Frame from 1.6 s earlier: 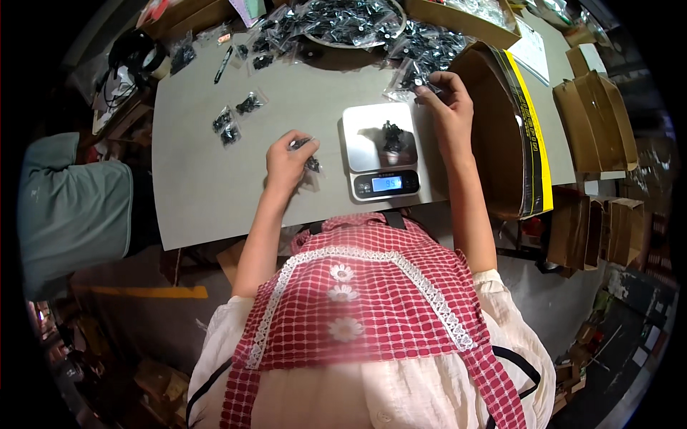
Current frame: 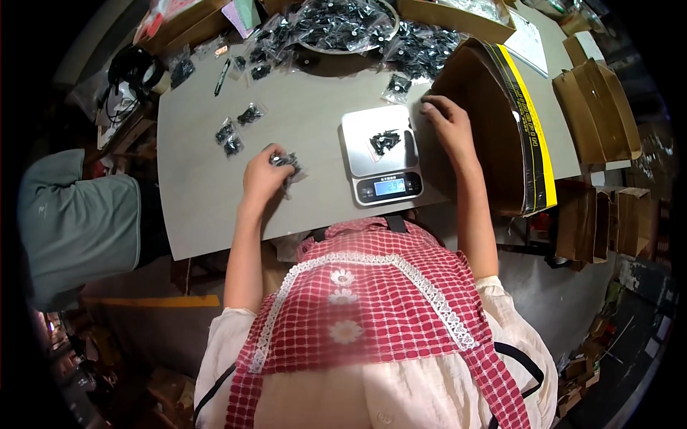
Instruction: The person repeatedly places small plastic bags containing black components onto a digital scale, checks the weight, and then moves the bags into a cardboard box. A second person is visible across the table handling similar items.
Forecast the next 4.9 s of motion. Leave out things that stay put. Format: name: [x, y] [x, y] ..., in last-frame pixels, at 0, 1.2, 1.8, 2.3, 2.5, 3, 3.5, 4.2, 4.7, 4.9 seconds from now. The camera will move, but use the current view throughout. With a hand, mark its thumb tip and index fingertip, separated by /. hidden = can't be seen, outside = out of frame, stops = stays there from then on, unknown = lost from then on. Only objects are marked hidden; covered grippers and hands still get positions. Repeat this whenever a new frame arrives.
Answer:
small bag of black parts: [384, 142] [384, 142] [384, 142] [384, 142] [384, 142] [390, 143] [312, 152] [292, 153] stops
small bag of black parts: [398, 86] [398, 86] [331, 88] [358, 121] [390, 122] [457, 129] [385, 143] stops
small bag of black parts: [249, 115] [249, 115] [249, 115] [260, 91] [316, 91] hidden hidden [307, 185] [301, 184] [300, 184]
small bag of black parts: [224, 133] [233, 109] [251, 112] [275, 116] [288, 119] hidden hidden [307, 191] [302, 192] [301, 192]
small bag of black parts: [232, 146] hidden [259, 181] [248, 159] stops
left hand: [294, 169]/[284, 159] [243, 107]/[233, 102] [257, 113]/[236, 99] [262, 91]/[260, 96] [314, 93]/[316, 96] [389, 141]/[384, 135] [307, 150]/[303, 145] [292, 170]/[308, 163] [288, 173]/[304, 163] [289, 175]/[303, 164]
right hand: [423, 107]/[422, 100] [424, 101]/[423, 92] [333, 99]/[339, 80] [356, 112]/[350, 105] [361, 93]/[352, 100] [468, 129]/[458, 126] [422, 122]/[428, 107] [442, 126]/[449, 111] [423, 118]/[423, 101] [417, 122]/[411, 101]

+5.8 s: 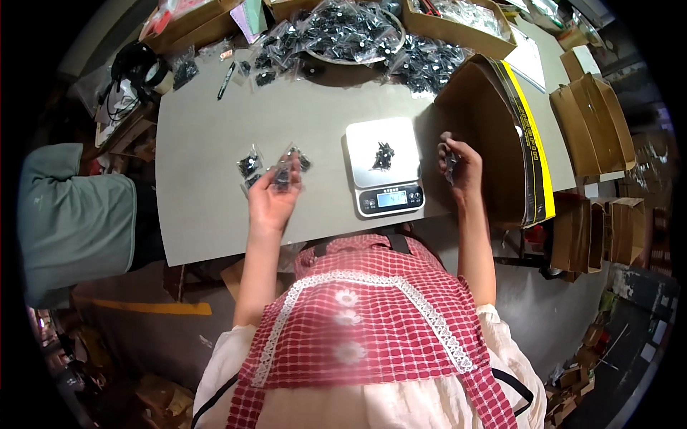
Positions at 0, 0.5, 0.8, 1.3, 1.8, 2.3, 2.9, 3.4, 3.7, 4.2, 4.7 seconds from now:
small bag of black parts: [449, 161] [427, 155] [414, 153] [433, 150] [450, 147] [456, 162] [450, 173] [422, 146] [325, 135] [200, 171] [190, 159]
small bag of black parts: [383, 157] [383, 157] [383, 157] [388, 150] [456, 164] [458, 174] [452, 183] [423, 149] [322, 134] [199, 170] [195, 145]
small bag of black parts: [283, 174] [281, 184] [288, 185] [315, 166] [400, 163] [400, 163] [400, 163] [399, 164] [323, 136] [199, 170] [206, 135]
left hand: [273, 169]/[285, 157] [265, 173]/[276, 157] [272, 173]/[283, 157] [304, 152]/[311, 137] [329, 130]/[348, 124] [335, 144]/[347, 137] [360, 147]/[362, 138] [362, 156]/[359, 140] [301, 126]/[336, 124] [182, 161]/[190, 153] [228, 137]/[216, 125]
right hand: [451, 141]/[444, 138] [420, 137]/[418, 138] [405, 136]/[402, 137] [379, 157]/[399, 144] [458, 145]/[449, 150] [469, 154]/[452, 153] [452, 157]/[446, 163] [413, 153]/[416, 140] [319, 147]/[317, 125] [387, 99]/[391, 86] [401, 95]/[412, 75]

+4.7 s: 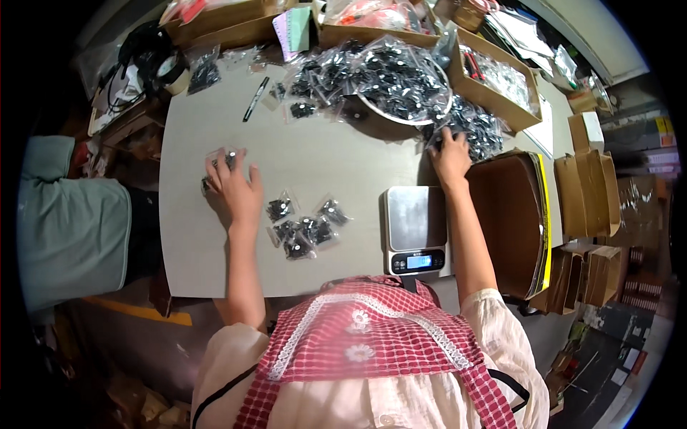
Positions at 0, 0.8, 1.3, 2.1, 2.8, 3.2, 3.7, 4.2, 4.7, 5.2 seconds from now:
small bag of black parts: hidden hidden [442, 141] [404, 219] [404, 219] [404, 219] [404, 216] [402, 217] [392, 203] [415, 221]
small bag of black parts: hidden hidden hidden [448, 162] [447, 200] [451, 198] [448, 197] [456, 202] stops
left hand: [256, 167]/[243, 151] [336, 218]/[328, 195] [333, 217]/[322, 196] [331, 217]/[319, 196] [395, 216]/[377, 190] [413, 224]/[398, 195] [409, 218]/[404, 203] [404, 202]/[403, 202] [399, 217]/[394, 199] [404, 200]/[396, 179]
right hand: [430, 149]/[443, 130] [393, 143]/[390, 129] [447, 143]/[439, 133] [454, 161]/[450, 154] [457, 217]/[458, 195] [458, 218]/[461, 194] [455, 219]/[458, 195] [469, 221]/[470, 199] [473, 222]/[475, 201] [469, 216]/[470, 196]

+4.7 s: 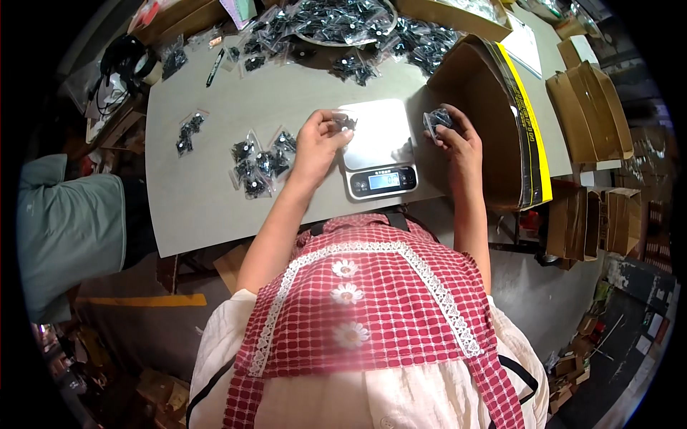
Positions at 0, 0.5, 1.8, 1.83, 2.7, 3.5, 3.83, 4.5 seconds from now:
small bag of black parts: [343, 122] [374, 139] [375, 135] [375, 135] [284, 144] hidden hidden [272, 163]
small bag of black parts: [437, 121] [434, 120] [433, 117] [433, 116] [380, 140] [375, 138] [375, 133] [278, 148]
small bag of black parts: hidden hidden hidden hidden [374, 67] [427, 91] [418, 105] [376, 122]
left hand: [351, 134]/[345, 118] [354, 116]/[345, 99] [372, 141]/[362, 125] [372, 142]/[362, 128] [270, 127]/[277, 123] [375, 140]/[363, 129] [375, 143]/[369, 132] [269, 131]/[271, 139]
right hand: [441, 129]/[441, 109] [437, 126]/[437, 107] [434, 122]/[435, 101] [433, 122]/[434, 101] [357, 78]/[377, 64] [435, 99]/[425, 95] [421, 98]/[415, 94] [335, 69]/[361, 62]

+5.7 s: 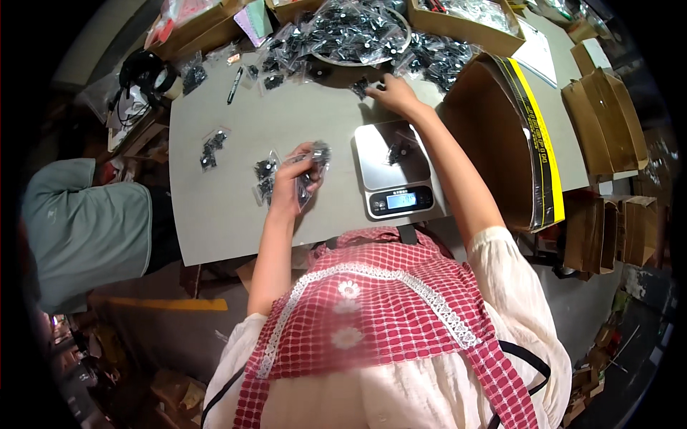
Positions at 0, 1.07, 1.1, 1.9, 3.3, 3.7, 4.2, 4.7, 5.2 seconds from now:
small bag of black parts: [307, 180] hidden hidden [281, 190] [318, 175] [285, 189] [320, 171] [383, 175] [379, 176]
small bag of black parts: [309, 172] hidden hidden [285, 184] [319, 170] [287, 180] hidden hidden hidden
small bag of black parts: [319, 157] hidden hidden [287, 173] hidden hidden hidden hidden hidden
small bag of black parts: [400, 150] [401, 152] [401, 152] [287, 157] hidden hidden hidden hidden hidden
small bag of black parts: [363, 88] [443, 118] [442, 117] [398, 151] [332, 146] [286, 162] hidden hidden hidden
small bag of black parts: hidden hidden hidden [427, 61] [396, 149] stops
yellow and black cardboard box: [510, 142] [510, 142] [510, 142] [510, 142] [510, 142] [510, 142] [510, 142] [509, 137] [511, 128]
left hand: [306, 158]/[317, 149] [400, 146]/[390, 136] [402, 147]/[392, 137] [267, 161]/[292, 146] [321, 148]/[325, 147] [276, 157]/[282, 154] [330, 139]/[352, 114] [404, 162]/[412, 137] [393, 168]/[391, 152]
right hand: [366, 91]/[382, 83] [452, 117]/[446, 115] [451, 117]/[445, 114] [422, 69]/[428, 61] [442, 160]/[442, 138] [452, 177]/[455, 161] [610, 247]/[639, 223] [498, 207]/[543, 179] [604, 144]/[620, 138]

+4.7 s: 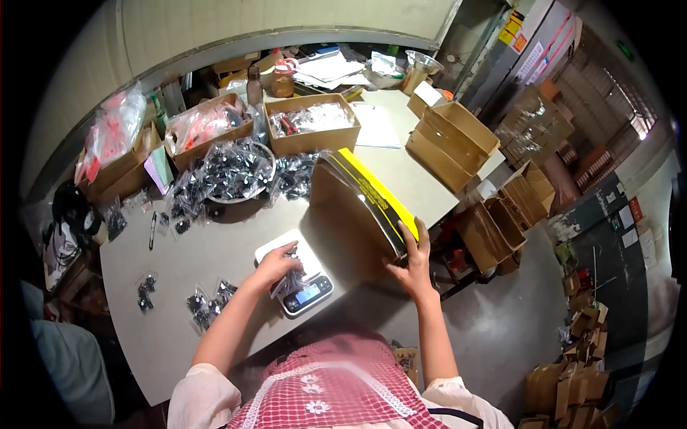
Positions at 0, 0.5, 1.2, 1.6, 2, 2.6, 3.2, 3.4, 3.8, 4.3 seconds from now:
small bag of black parts: [288, 282] [285, 284] [287, 291] [287, 288] [287, 289] [283, 279] [286, 281] [280, 282] [279, 310] [287, 315]
brown cardboard box of white bagged parts: [452, 145] [452, 145] [449, 157] [444, 174] [451, 192] [454, 190] [454, 190] [447, 181] [413, 144] [399, 130]
clipboard with white paper: [375, 124] [375, 124] [375, 124] [375, 124] [375, 124] [384, 130] [400, 109] [400, 109] hidden hidden
left hand: [299, 265]/[299, 245] [293, 274]/[287, 262] [294, 283]/[286, 274] [293, 284]/[285, 275] [292, 284]/[286, 274] [284, 277]/[281, 272] [289, 272]/[277, 258] [283, 274]/[271, 262] [276, 294]/[257, 286] [281, 299]/[263, 290]
right hand: [381, 262]/[402, 222] [451, 164]/[462, 149] [420, 157]/[424, 155] [414, 164]/[419, 163] [450, 199]/[452, 196] [351, 162]/[371, 151] [430, 181]/[439, 172] [418, 161]/[423, 159] [375, 122]/[379, 121] [365, 132]/[359, 112]

